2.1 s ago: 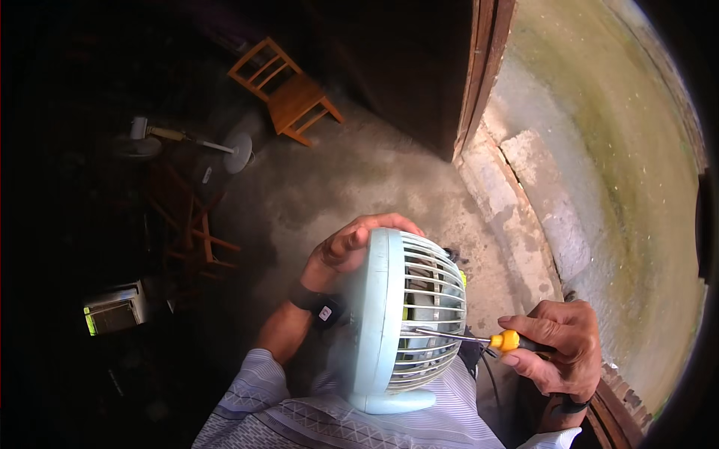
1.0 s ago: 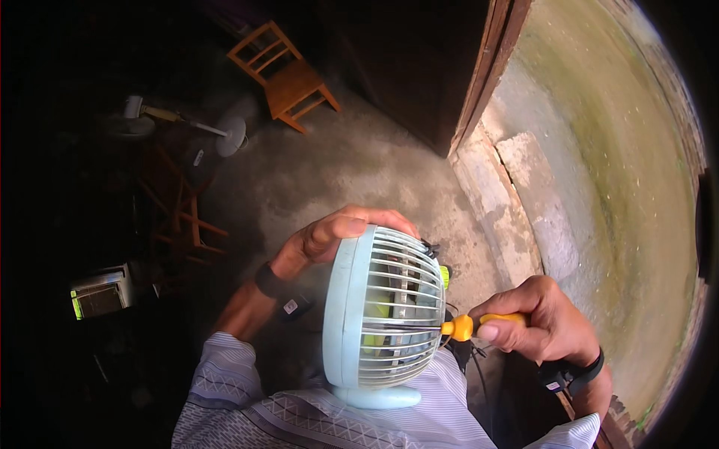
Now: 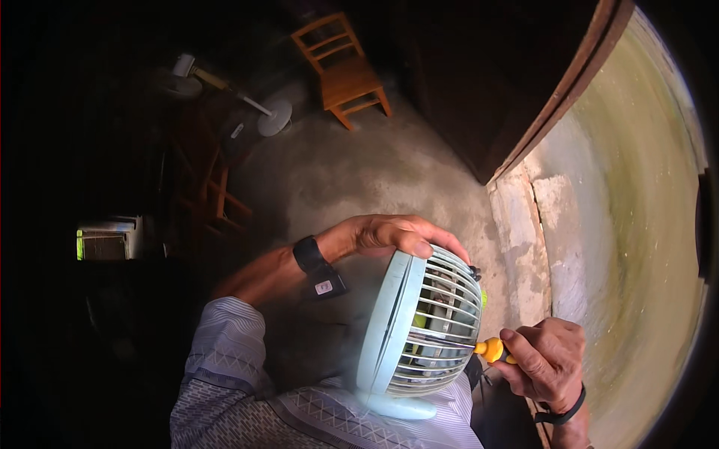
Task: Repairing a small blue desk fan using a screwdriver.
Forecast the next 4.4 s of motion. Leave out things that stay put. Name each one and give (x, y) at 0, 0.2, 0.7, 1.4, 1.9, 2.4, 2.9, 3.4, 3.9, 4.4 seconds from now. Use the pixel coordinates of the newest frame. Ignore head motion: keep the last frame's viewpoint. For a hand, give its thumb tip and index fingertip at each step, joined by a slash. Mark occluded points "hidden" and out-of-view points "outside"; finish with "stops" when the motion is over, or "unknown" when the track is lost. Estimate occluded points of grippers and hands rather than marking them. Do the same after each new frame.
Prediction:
small light blue desk fan: (420, 326) (420, 327) (417, 328) (423, 329) (426, 322) (422, 316) (394, 285) (383, 246) (399, 255) (419, 274)
yellow and black screwdriver: (490, 349) (491, 351) (491, 351) (498, 349) (503, 349) (503, 345) (530, 288) (426, 206) (442, 231) (464, 259)
left hand: (429, 253)/(466, 262) (427, 256)/(464, 265) (423, 257)/(463, 265) (439, 255)/(472, 265) (417, 240)/(429, 244) (397, 275)/(424, 240) (367, 248)/(391, 218) (378, 196)/(395, 201) (391, 228)/(396, 212) (405, 255)/(407, 220)
right hand: (492, 359)/(503, 334) (494, 378)/(496, 336) (490, 369)/(498, 338) (518, 348)/(501, 347) (514, 354)/(508, 349) (512, 353)/(508, 343) (519, 302)/(536, 292) (403, 218)/(421, 207) (428, 248)/(439, 229) (449, 283)/(457, 255)

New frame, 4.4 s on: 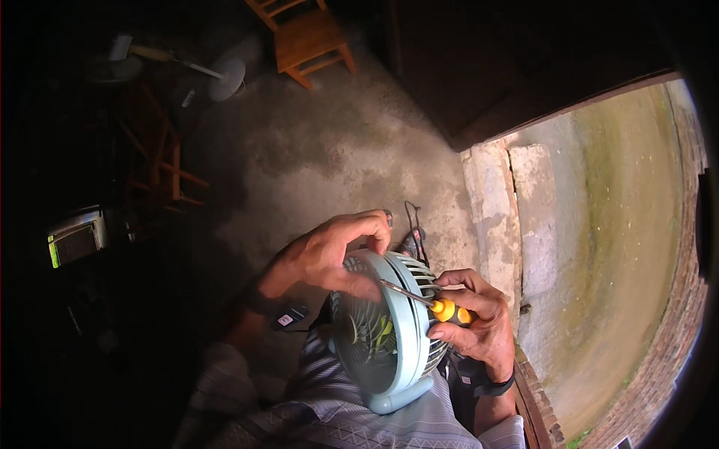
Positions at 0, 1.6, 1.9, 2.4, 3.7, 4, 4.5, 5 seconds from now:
small light blue desk fan: (391, 327) (367, 339) (346, 338) (329, 339) (494, 312) (499, 293) (481, 310) (485, 342)
yellow and black screwdriver: (442, 309) (462, 314) (437, 318) (418, 330) (559, 286) (567, 276) (546, 314) (523, 366)
left hand: (375, 305)/(377, 255) (392, 341)/(398, 284) (360, 335)/(364, 270) (323, 314)/(317, 252) (490, 244)/(479, 244) (510, 234)/(483, 224) (498, 270)/(474, 249) (476, 327)/(466, 297)
right hand: (424, 339)/(434, 300) (439, 342)/(448, 305) (410, 344)/(426, 300) (391, 358)/(403, 312) (545, 305)/(547, 288) (554, 292)/(551, 281) (527, 317)/(533, 310) (503, 371)/(513, 354)

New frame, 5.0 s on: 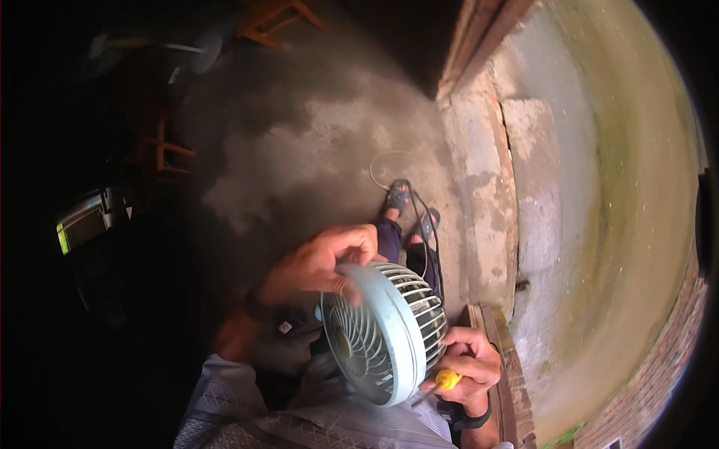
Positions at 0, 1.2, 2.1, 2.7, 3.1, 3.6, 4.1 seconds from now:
small light blue desk fan: (382, 332) (450, 335) (452, 337) (451, 335) (449, 340) (454, 335) (452, 331)
yellow and black screwdriver: (446, 379) (496, 280) (505, 278) (498, 273) stops
left hand: (357, 309)/(360, 265) (468, 310)/(463, 275) (480, 304)/(463, 271) (488, 287)/(462, 269) (483, 299)/(463, 273) (498, 292)/(469, 273) (494, 282)/(461, 270)
right hand: (413, 379)/(435, 357) (488, 290)/(476, 283) (501, 289)/(484, 288) (497, 280)/(476, 281) (502, 289)/(480, 286) (500, 283)/(475, 282) (496, 288)/(475, 290)

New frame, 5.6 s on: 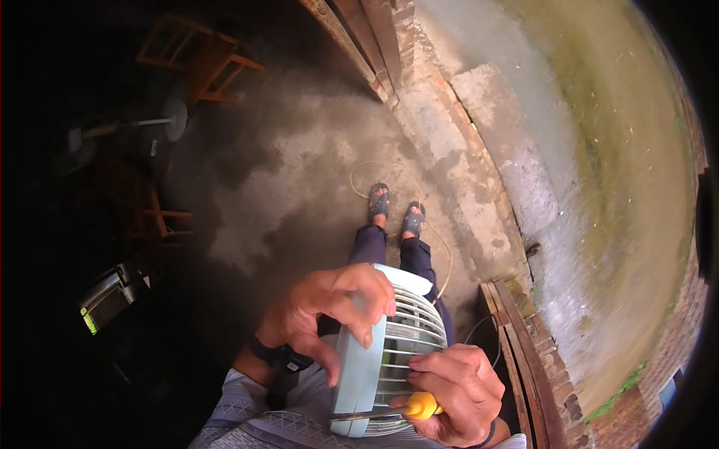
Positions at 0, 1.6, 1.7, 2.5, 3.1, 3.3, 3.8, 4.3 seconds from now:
small light blue desk fan: (388, 350) (314, 362) (313, 361) (310, 365) (303, 378) (298, 385) (298, 387) (289, 379)
yellow and black screwdriver: (418, 407) (397, 382) (397, 382) (347, 387) (333, 415) (328, 431) (357, 421) (340, 418)
left hand: (332, 389)/(368, 342) (275, 300)/(295, 314) (276, 299)/(294, 312) (272, 304)/(296, 318) (274, 319)/(293, 331) (274, 328)/(292, 339) (281, 327)/(299, 343) (273, 316)/(295, 332)
right hand: (408, 396)/(423, 374) (382, 401)/(402, 376) (383, 400)/(401, 375) (376, 411)/(365, 385) (363, 429)/(349, 414) (353, 445)/(339, 427) outside/(380, 430) outside/(367, 422)

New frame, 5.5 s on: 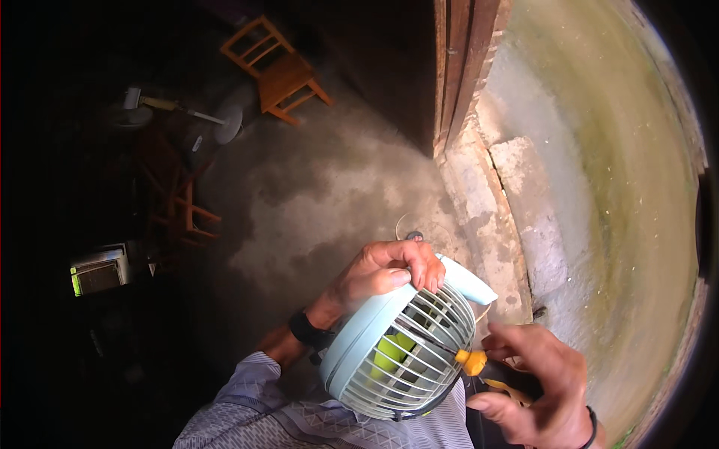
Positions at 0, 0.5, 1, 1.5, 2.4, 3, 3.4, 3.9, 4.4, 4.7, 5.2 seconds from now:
small light blue desk fan: (399, 346) (409, 360) (407, 369) (409, 367) (405, 366) (407, 366) (410, 364) (416, 361) stops
yellow and black screwdriver: (471, 360) (476, 369) (476, 375) (483, 371) (476, 377) (481, 376) (486, 370) (492, 369) (496, 369) (497, 369) (507, 365)
left hand: (408, 281)/(415, 290) (412, 291)/(417, 299) (405, 303)/(408, 311) (404, 303)/(408, 311) (401, 304)/(408, 310) (405, 303)/(412, 309) (407, 303)/(414, 310) (414, 300)/(421, 307) (416, 299)/(422, 305) (418, 296)/(422, 303) (410, 295)/(417, 303)
right hand: (486, 382)/(490, 345) (493, 382)/(502, 355) (495, 392)/(497, 367) (483, 402)/(496, 371) (488, 383)/(512, 360) (494, 381)/(513, 354) (492, 386)/(504, 366) (496, 386)/(515, 363) (496, 383)/(512, 362) (489, 387)/(507, 369) (508, 376)/(524, 360)

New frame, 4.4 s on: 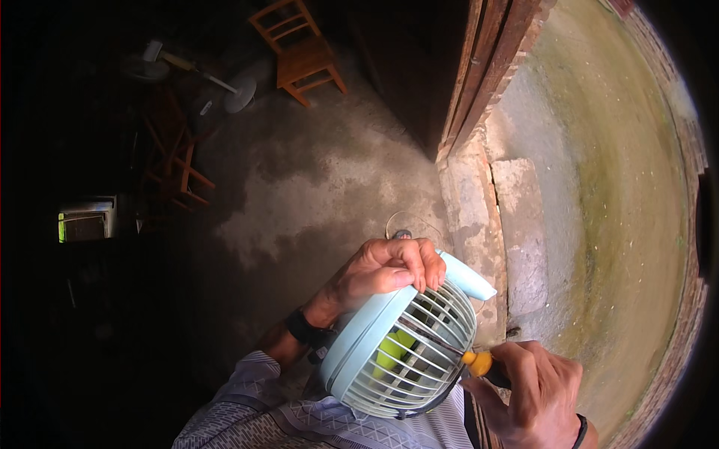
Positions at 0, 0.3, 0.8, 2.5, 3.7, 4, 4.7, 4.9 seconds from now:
small light blue desk fan: (400, 345) (400, 343) (398, 341) (402, 368) (398, 372) (402, 373) (424, 382) (431, 380)
yellow and black screwdriver: (477, 361) (479, 361) (487, 361) (479, 392) (479, 392) (487, 386) (505, 392) (511, 386)
left hand: (408, 281)/(412, 289) (410, 279)/(413, 287) (402, 277)/(408, 286) (437, 312)/(437, 321) (426, 314)/(430, 330) (426, 314)/(434, 331) (453, 327)/(461, 341) (456, 323)/(464, 337)
right hand: (476, 376)/(494, 357) (469, 379)/(489, 362) (486, 373)/(505, 357) (493, 397)/(477, 408) (489, 409)/(486, 385) (480, 402)/(498, 378) (496, 412)/(513, 395) (510, 389)/(528, 377)

